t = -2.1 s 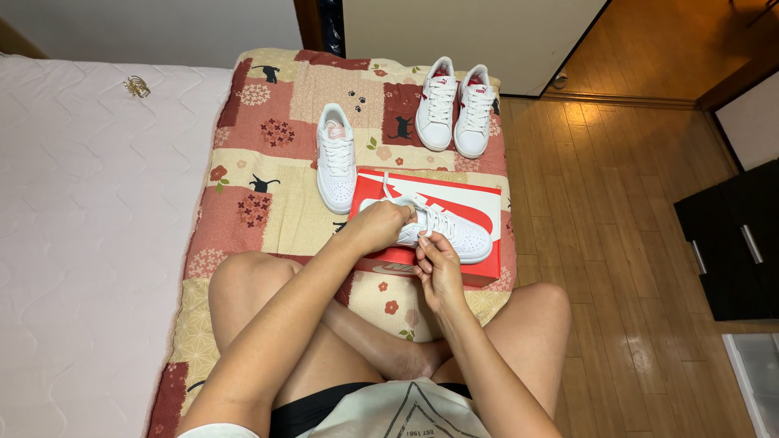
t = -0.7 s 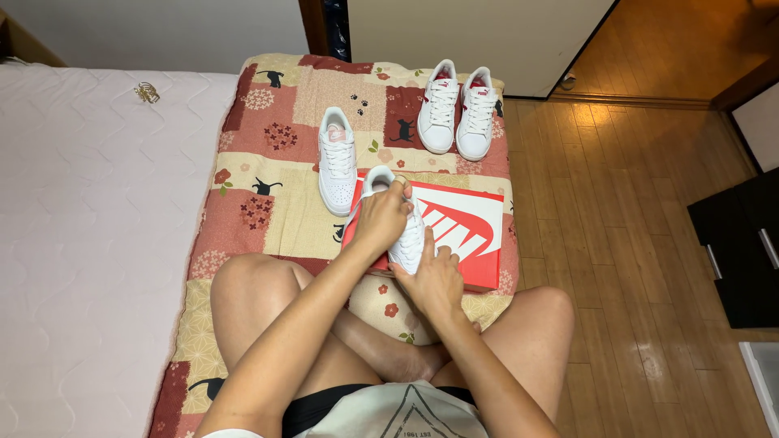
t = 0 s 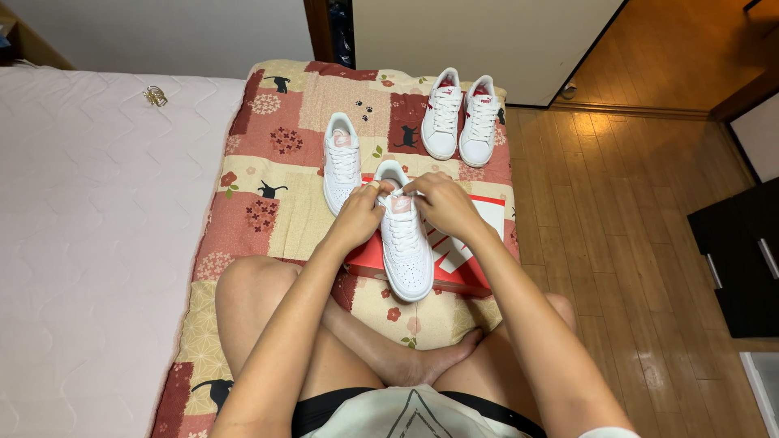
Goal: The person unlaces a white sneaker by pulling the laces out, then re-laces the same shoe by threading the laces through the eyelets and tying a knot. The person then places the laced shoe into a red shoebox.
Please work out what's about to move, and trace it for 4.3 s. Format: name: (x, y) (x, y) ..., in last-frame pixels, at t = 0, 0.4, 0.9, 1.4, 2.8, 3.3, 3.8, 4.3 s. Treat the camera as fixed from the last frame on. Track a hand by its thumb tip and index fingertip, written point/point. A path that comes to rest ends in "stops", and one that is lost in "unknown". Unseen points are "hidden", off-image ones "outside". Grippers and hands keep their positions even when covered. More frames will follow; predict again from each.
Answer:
left hand: (382, 208)/(390, 187) (394, 220)/(388, 189) (396, 212)/(395, 187) (382, 198)/(382, 184) (409, 212)/(410, 207) stops
right hand: (416, 200)/(408, 190) (399, 213)/(391, 204) (412, 215)/(407, 201) (408, 215)/(405, 202) (442, 221)/(435, 205) (427, 224)/(434, 227) stops

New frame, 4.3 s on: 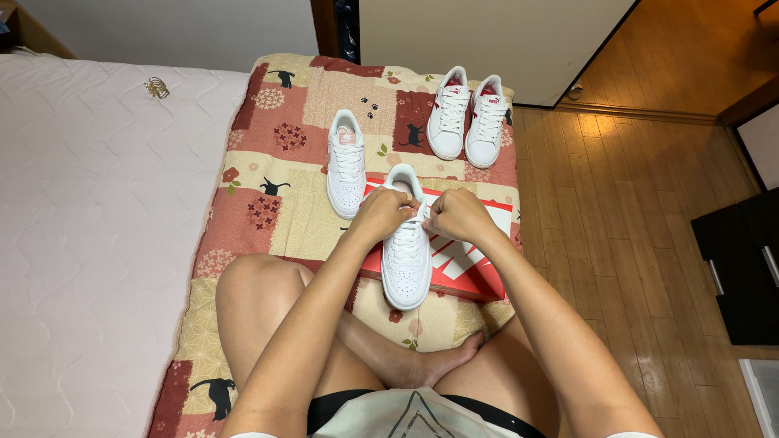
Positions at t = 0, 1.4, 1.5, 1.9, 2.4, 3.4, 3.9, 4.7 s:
left hand: (414, 214)/(413, 207) (386, 179)/(389, 178) (362, 158)/(366, 160) (305, 103)/(306, 100) (412, 210)/(412, 202) (414, 212)/(413, 202) (412, 205)/(410, 200) (406, 197)/(393, 189)
right hand: (427, 222)/(438, 223) (429, 213)/(420, 204) (429, 211)/(420, 205) (424, 212)/(419, 209) (433, 224)/(422, 214) (425, 213)/(424, 223) (422, 219)/(421, 223) (431, 212)/(427, 204)

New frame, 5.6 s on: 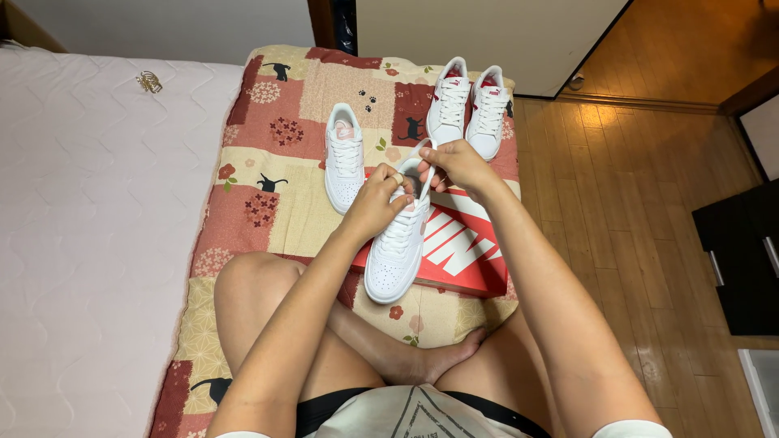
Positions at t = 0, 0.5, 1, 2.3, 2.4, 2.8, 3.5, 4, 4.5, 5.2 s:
white sneaker with pink tongue label: (397, 237) (398, 236) (397, 235) (400, 236) (397, 237) (400, 238) (397, 238) (433, 230) stops
left hand: (412, 199)/(408, 189) (407, 200)/(409, 192) (397, 195)/(396, 194) (409, 204)/(405, 184) (411, 207)/(404, 194) (405, 208)/(407, 194) (393, 204)/(395, 196) (336, 214)/(341, 208) (265, 212)/(266, 207) (409, 206)/(409, 203)
right hand: (424, 150)/(422, 170) (425, 163)/(418, 163) (421, 151)/(414, 155) (426, 191)/(421, 184) (424, 192)/(420, 188) (418, 190)/(412, 184) (412, 203)/(408, 198) (440, 196)/(433, 188) (436, 198)/(430, 189) (430, 200)/(430, 191)

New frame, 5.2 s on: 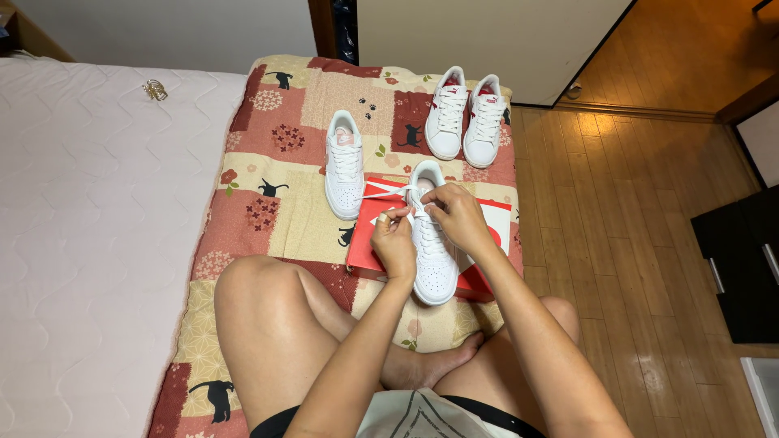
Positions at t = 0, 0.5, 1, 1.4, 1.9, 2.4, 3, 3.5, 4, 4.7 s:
white sneaker with pink tongue label: (432, 237) (432, 238) (432, 238) (434, 238) (430, 241) (429, 239) (429, 243) (417, 243) (420, 232) (419, 236)
left hand: (408, 213)/(407, 210) (407, 219)/(410, 215) (413, 216)/(415, 214) (407, 210)/(419, 197) (413, 206)/(413, 204) (414, 210)/(414, 203) (425, 210)/(413, 199) (420, 205)/(413, 187) (440, 253)/(403, 207) (431, 267)/(395, 226)
right hand: (427, 208)/(428, 199) (427, 214)/(424, 202) (428, 214)/(424, 206) (430, 207)/(428, 204) (499, 111)/(494, 112) (490, 119)/(489, 92) (429, 213)/(418, 192) (424, 209)/(434, 207) (421, 203)/(436, 200) (414, 207)/(419, 199)

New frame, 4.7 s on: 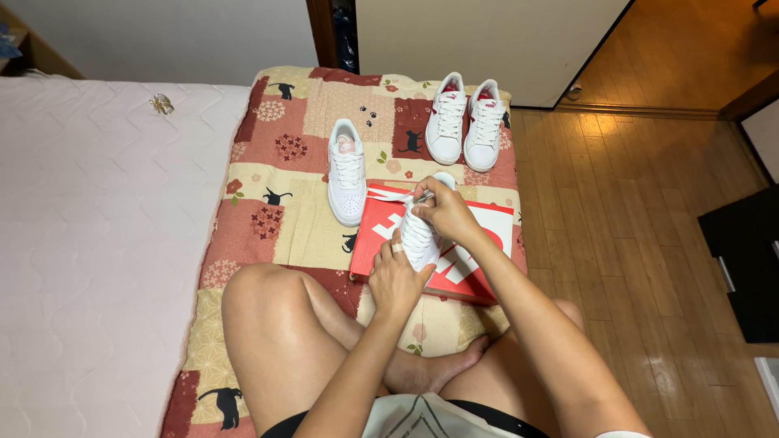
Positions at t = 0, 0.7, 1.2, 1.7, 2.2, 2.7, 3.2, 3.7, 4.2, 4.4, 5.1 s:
left hand: (432, 269)/(395, 229) (399, 215)/(410, 210) (416, 212)/(422, 208) (430, 219)/(429, 215) (426, 239)/(434, 226) (428, 238)/(435, 227) (428, 226)/(432, 216) (413, 216)/(423, 208) (415, 207)/(425, 213) (418, 187)/(424, 177) (435, 207)/(442, 213)
right hand: (413, 210)/(418, 202) (443, 234)/(440, 222) (448, 232)/(446, 220) (437, 208)/(430, 198) (438, 222)/(433, 223) (449, 213)/(441, 209) (433, 198)/(435, 197) (430, 224)/(435, 221) (430, 232)/(438, 226) (454, 223)/(453, 211) (457, 198)/(457, 195)

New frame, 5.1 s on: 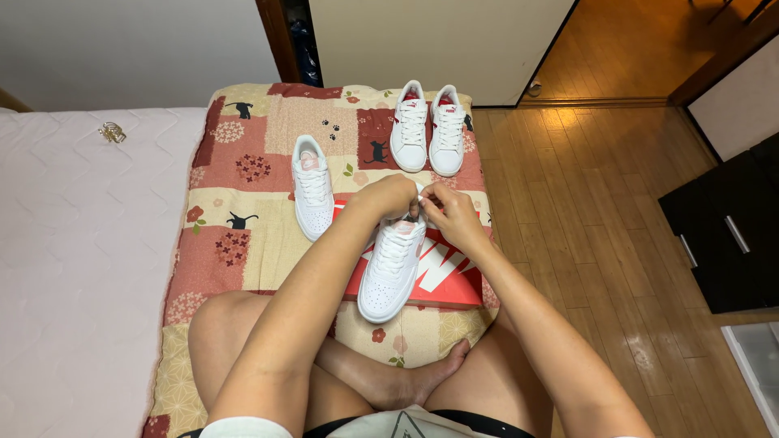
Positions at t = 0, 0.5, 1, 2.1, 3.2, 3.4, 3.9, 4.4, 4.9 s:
white sneaker with pink tongue label: (392, 259) (391, 262) (391, 261) (394, 259) (392, 258) (399, 260) (400, 257) (422, 230) (438, 236)
left hand: (404, 212)/(412, 217) (394, 205)/(398, 203) (409, 244)/(404, 229) (405, 215)/(404, 217) (386, 236)/(413, 208) (389, 238)/(403, 211) (392, 245)/(366, 213) (414, 282)/(389, 251) (324, 179)/(318, 167)
right hand: (425, 201)/(425, 198) (416, 222)/(405, 225) (426, 203)/(428, 199) (423, 231)/(424, 221) (408, 243)/(409, 221) (409, 236)/(412, 225) (401, 232)/(409, 224) (418, 196)/(428, 202) (453, 242)/(470, 217)

